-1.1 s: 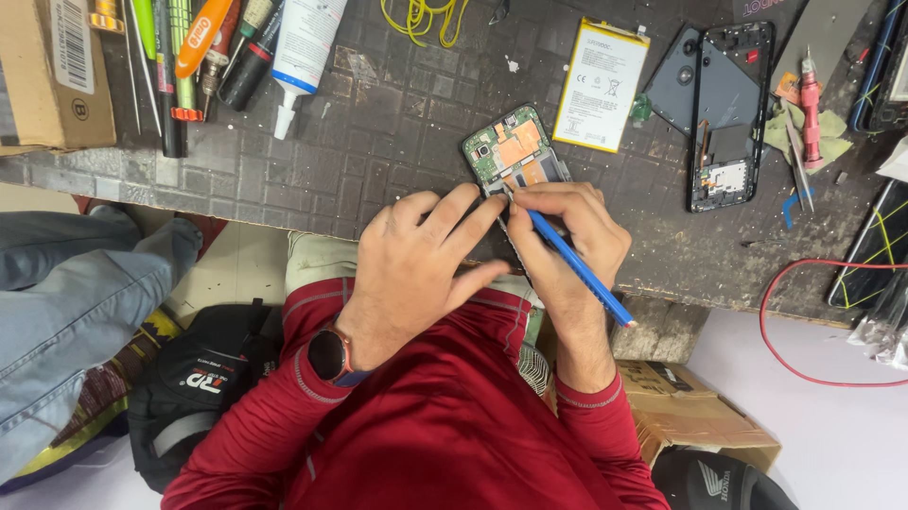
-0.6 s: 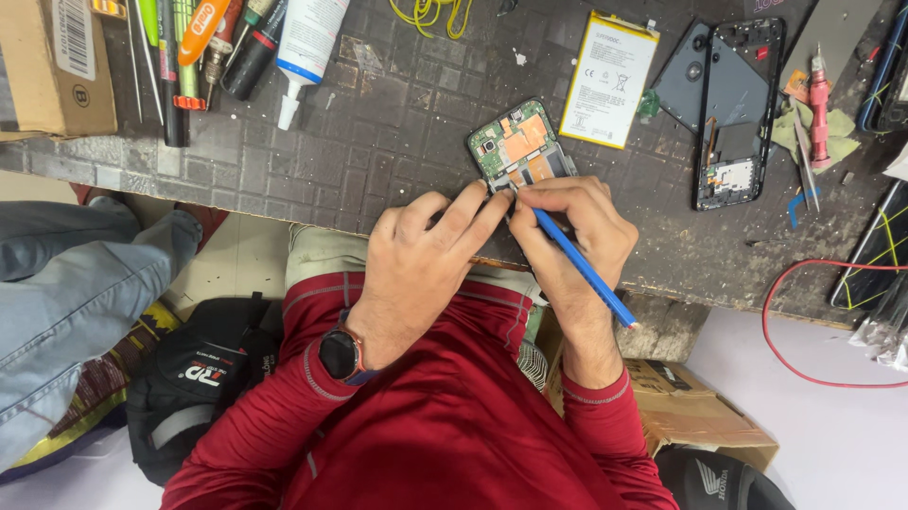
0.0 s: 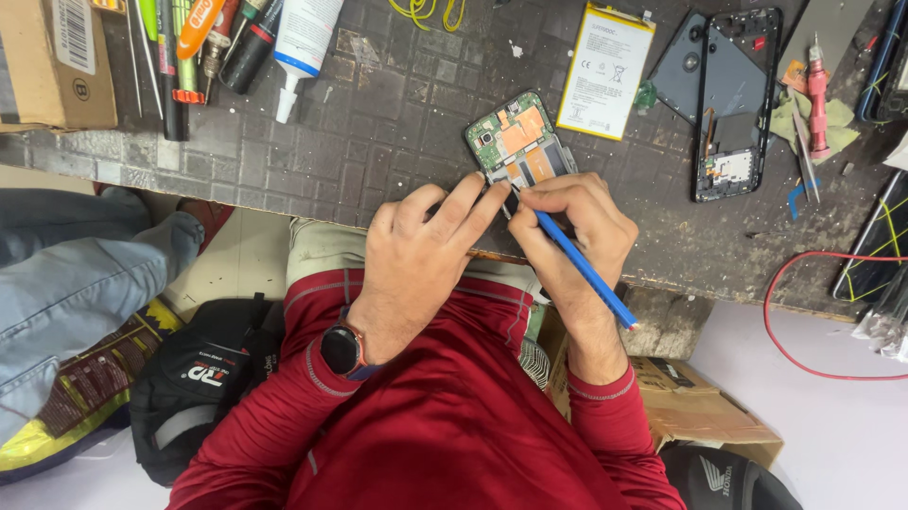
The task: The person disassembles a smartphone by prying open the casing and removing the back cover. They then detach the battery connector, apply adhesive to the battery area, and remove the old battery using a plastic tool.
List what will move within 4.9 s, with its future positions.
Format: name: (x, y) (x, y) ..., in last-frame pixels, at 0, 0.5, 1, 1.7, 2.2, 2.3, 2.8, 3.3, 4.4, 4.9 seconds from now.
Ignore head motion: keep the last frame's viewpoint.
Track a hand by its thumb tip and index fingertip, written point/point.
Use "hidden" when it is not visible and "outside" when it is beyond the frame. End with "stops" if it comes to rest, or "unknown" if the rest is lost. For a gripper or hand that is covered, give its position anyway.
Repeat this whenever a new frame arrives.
blue utility knife: (580, 262) (591, 256) (584, 248) (579, 257) (580, 266) (580, 266) (586, 274) (593, 281) (608, 297) (643, 282)
right hand: (523, 207)/(536, 200) (532, 199)/(545, 191) (519, 194)/(531, 184) (521, 200)/(530, 195) (526, 206)/(537, 203) (527, 207)/(539, 205) (532, 212)/(544, 212) (536, 222)/(550, 220) (543, 240)/(558, 239) (573, 226)/(581, 227)

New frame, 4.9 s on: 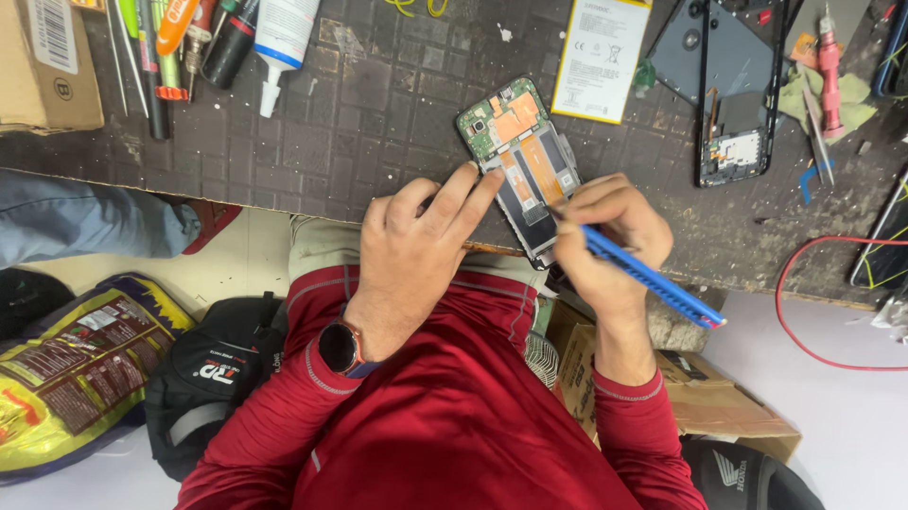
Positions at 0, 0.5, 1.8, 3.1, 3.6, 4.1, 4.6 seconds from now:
blue utility knife: (644, 271) (556, 237) (533, 225) (598, 298) (598, 339) (538, 263) (539, 309)
left hand: (451, 222)/(495, 171) (458, 219)/(497, 168) (457, 218)/(495, 169) (448, 214)/(494, 165) (448, 215)/(492, 164) (454, 217)/(491, 166) (469, 247)/(478, 167)
right hand: (570, 215)/(579, 216) (518, 163)/(524, 147) (535, 170)/(526, 150) (567, 220)/(580, 210) (568, 261)/(587, 252) (511, 264)/(596, 189) (546, 247)/(577, 214)

